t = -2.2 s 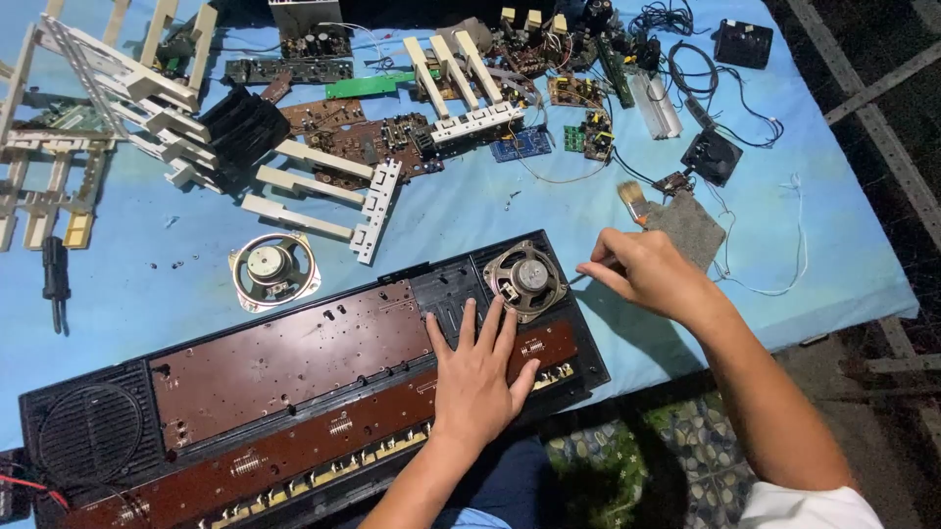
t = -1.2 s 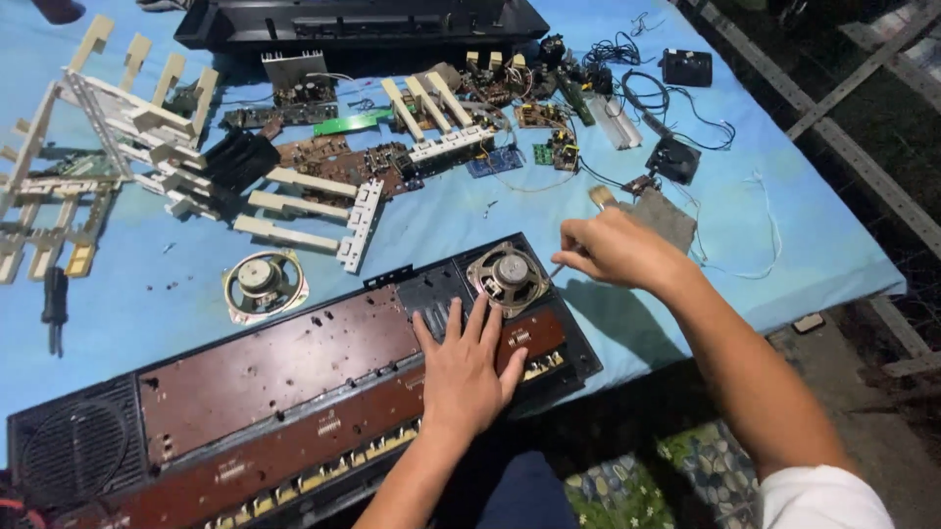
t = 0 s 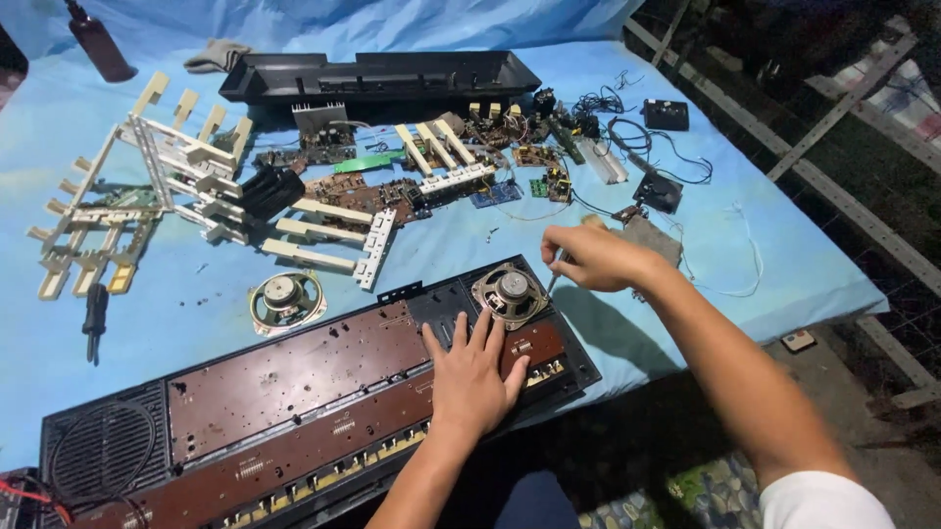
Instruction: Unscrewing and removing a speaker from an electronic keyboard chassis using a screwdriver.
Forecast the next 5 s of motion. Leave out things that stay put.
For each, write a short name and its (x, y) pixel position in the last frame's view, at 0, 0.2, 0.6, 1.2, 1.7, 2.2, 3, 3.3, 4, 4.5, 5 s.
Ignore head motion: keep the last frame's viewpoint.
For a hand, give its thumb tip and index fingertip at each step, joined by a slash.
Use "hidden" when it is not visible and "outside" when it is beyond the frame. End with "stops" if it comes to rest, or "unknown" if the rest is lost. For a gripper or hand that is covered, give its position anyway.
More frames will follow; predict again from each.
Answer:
right hand: (557, 268)/(552, 264) (547, 262)/(538, 251) (565, 252)/(553, 253) (545, 260)/(532, 248) (547, 260)/(535, 239) (557, 254)/(541, 228) (554, 245)/(548, 235) (556, 248)/(551, 236) (551, 256)/(554, 242) (550, 261)/(545, 235) (548, 252)/(545, 240)

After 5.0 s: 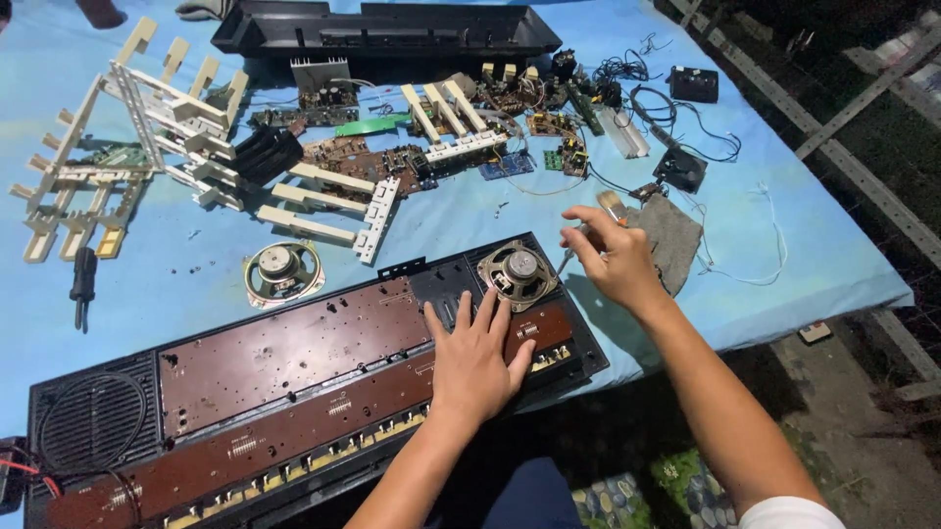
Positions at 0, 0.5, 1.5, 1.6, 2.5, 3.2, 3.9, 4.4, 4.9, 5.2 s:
right hand: (562, 229)/(559, 215) (558, 224)/(557, 213) (561, 231)/(557, 210) (565, 227)/(551, 215) (570, 227)/(567, 239) (566, 234)/(560, 206) (565, 233)/(561, 224) (577, 228)/(561, 218) (571, 227)/(562, 224) (575, 228)/(570, 225)

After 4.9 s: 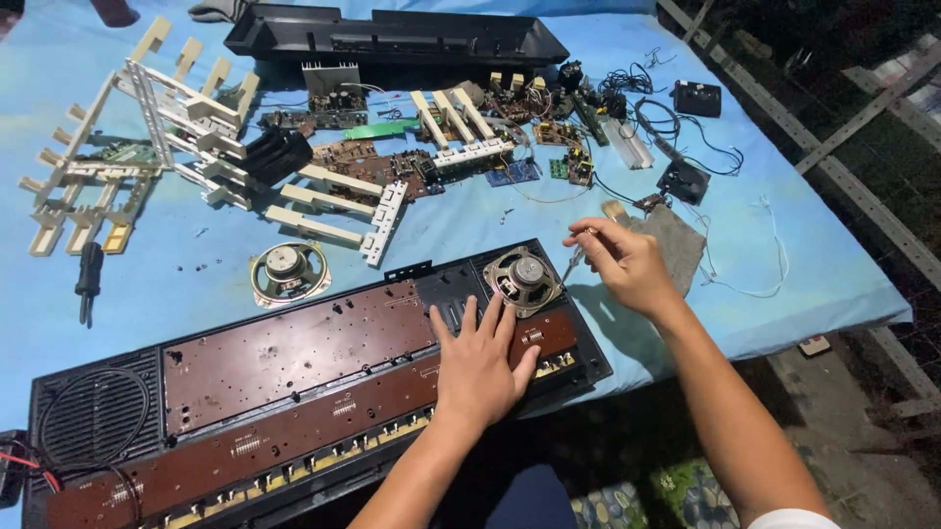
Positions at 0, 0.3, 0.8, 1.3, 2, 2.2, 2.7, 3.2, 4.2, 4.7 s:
slim metal screwdriver: (575, 257) (577, 258) (578, 222) hidden hidden hidden (579, 245) (576, 244) hidden hidden
right hand: (580, 236)/(570, 233) (583, 237)/(578, 235) (588, 181)/(579, 184) (506, 208)/(507, 201) (503, 210)/(505, 212) (494, 216)/(495, 217) (487, 271)/(488, 272) (487, 266)/(486, 264) (481, 261)/(487, 259) (493, 233)/(494, 232)

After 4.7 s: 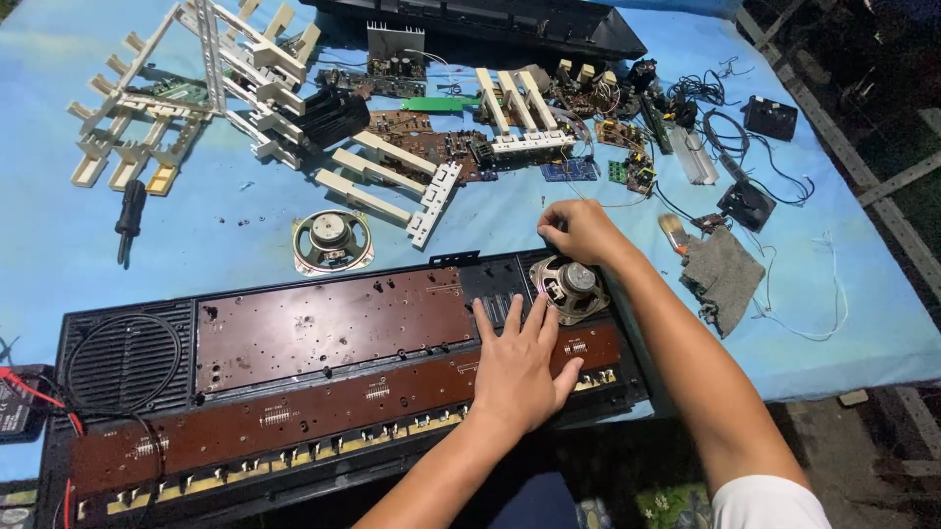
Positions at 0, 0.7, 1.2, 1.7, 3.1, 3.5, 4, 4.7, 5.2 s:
right hand: (543, 232)/(544, 230) (541, 233)/(540, 228) (545, 232)/(543, 228) (535, 272)/(537, 272) stops

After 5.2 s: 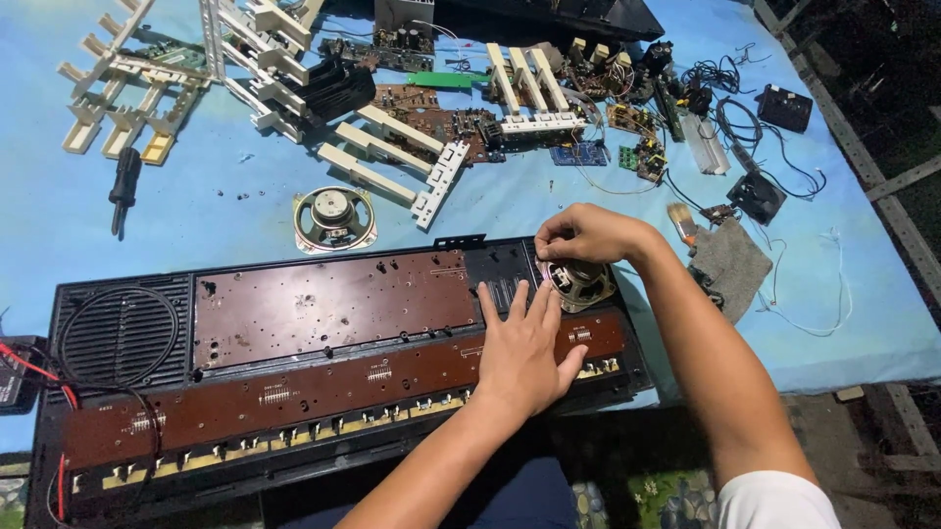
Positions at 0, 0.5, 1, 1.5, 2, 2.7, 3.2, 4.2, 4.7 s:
slim metal screwdriver: hidden hidden hidden hidden (601, 228) (634, 205) (576, 230) stops
right hand: (540, 260)/(545, 262) (540, 261)/(546, 258) (539, 256)/(544, 255) (540, 259)/(542, 254) (600, 196)/(574, 179) (678, 170)/(661, 157) (571, 241)/(571, 194) (569, 235)/(580, 190) (569, 237)/(583, 189)

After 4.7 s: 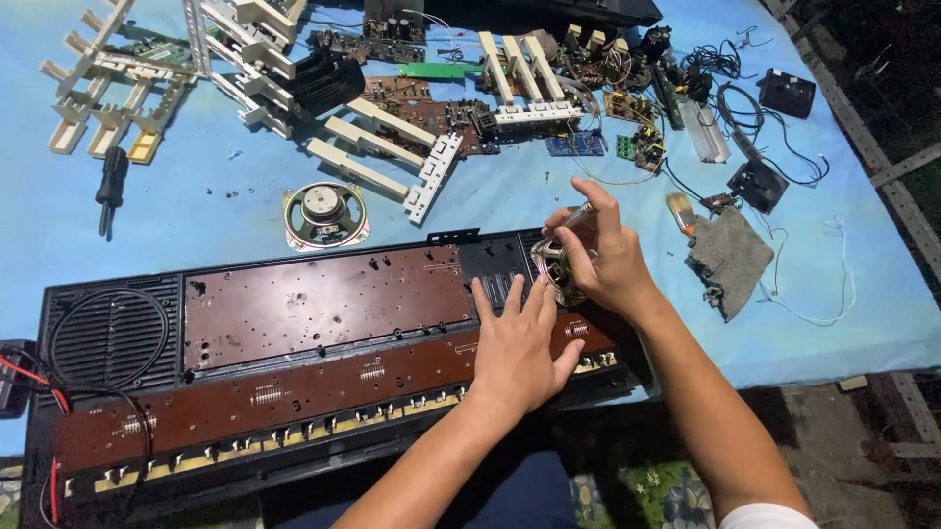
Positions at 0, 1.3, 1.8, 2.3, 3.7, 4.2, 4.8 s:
slim metal screwdriver: (570, 220) (559, 218) (545, 212) (553, 222) (560, 225) stops
right hand: (562, 231)/(575, 181) (544, 229)/(546, 179) (534, 215)/(529, 184) (539, 223)/(537, 196) (553, 229)/(576, 223) (553, 231)/(571, 224) (551, 234)/(554, 227)

